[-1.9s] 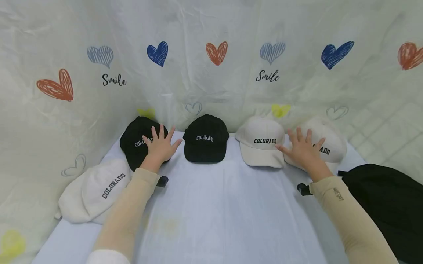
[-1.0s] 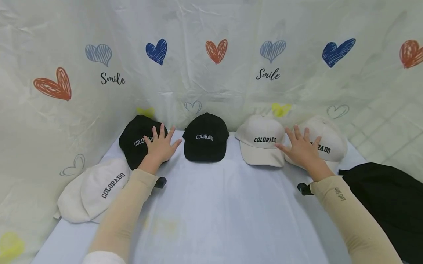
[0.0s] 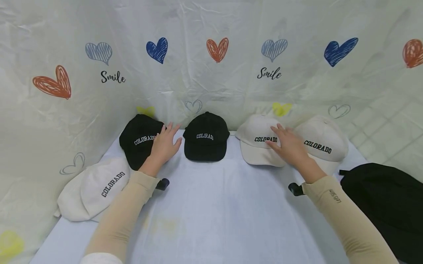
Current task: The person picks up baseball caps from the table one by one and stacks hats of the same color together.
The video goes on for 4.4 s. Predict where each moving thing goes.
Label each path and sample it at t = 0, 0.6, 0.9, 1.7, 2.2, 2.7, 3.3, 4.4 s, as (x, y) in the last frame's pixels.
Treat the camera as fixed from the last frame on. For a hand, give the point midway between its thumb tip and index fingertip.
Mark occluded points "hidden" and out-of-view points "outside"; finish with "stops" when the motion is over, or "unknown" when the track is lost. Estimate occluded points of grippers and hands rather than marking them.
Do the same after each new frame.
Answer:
left hand: (186, 131) (187, 131) (186, 131) (183, 137) (186, 139) (187, 141) (189, 143) (187, 145)
right hand: (275, 135) (253, 133) (244, 136) (233, 145) (232, 144) stops

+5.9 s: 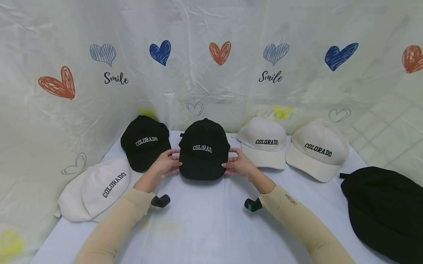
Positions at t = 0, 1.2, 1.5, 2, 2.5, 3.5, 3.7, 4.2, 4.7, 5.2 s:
black Colorado baseball cap: (204, 150) (197, 164) (196, 167) (197, 172) (199, 175) (201, 182) (203, 181) (204, 182) (202, 184) (200, 185)
left hand: (186, 157) (178, 170) (177, 174) (177, 177) (179, 180) (181, 185) (182, 186) (183, 186) (181, 187) (179, 190)
right hand: (231, 157) (227, 171) (226, 174) (228, 179) (230, 182) (234, 189) (235, 189) (236, 189) (234, 191) (233, 192)

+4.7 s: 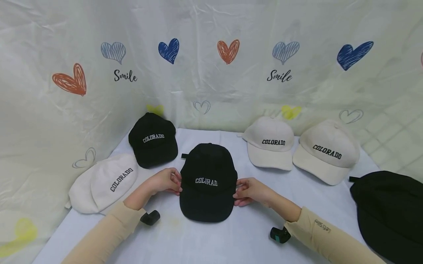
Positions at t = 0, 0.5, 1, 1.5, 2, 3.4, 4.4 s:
left hand: (186, 185) (184, 187) (184, 188) (182, 189) (171, 166) (130, 136) (135, 144)
right hand: (239, 190) (238, 191) (239, 195) (243, 193) (248, 173) (184, 122) (174, 141)

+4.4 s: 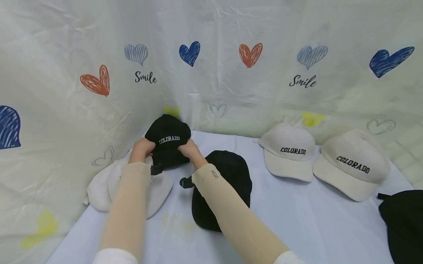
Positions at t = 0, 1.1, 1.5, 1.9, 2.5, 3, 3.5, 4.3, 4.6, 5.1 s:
black Colorado baseball cap: (169, 141) (167, 137) (168, 134) (168, 130) (169, 124) (170, 124) (171, 122) (186, 124) (194, 125) (204, 126)
left hand: (152, 145) (152, 147) (154, 146) (153, 142) (153, 135) (153, 133) (154, 132) (167, 133) (174, 134) (183, 134)
right hand: (190, 144) (193, 145) (191, 146) (191, 142) (194, 135) (195, 133) (198, 131) (213, 134) (220, 136) (231, 137)

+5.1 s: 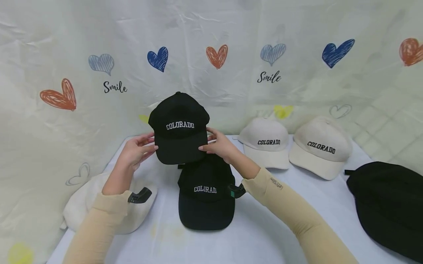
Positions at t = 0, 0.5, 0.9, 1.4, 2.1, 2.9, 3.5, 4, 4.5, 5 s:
black Colorado baseball cap: (180, 128) (188, 132) (194, 135) (199, 142) (205, 151) (206, 160) (207, 170) (207, 178) (206, 183) (206, 186)
left hand: (160, 140) (167, 143) (172, 144) (178, 151) (184, 158) (184, 166) (185, 174) (186, 182) (185, 188) (185, 189)
right hand: (207, 137) (216, 142) (222, 146) (228, 153) (236, 162) (239, 170) (238, 180) (240, 187) (239, 190) (239, 191)

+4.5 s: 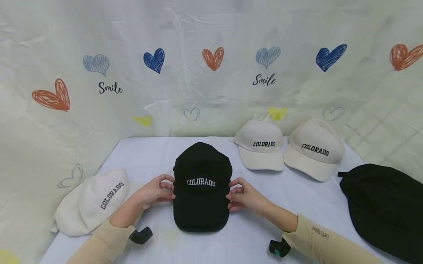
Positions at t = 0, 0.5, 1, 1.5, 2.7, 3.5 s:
left hand: (180, 189) (180, 191) (180, 193) (181, 194) (180, 194) (181, 161)
right hand: (234, 192) (234, 193) (234, 197) (236, 201) (237, 201) (263, 188)

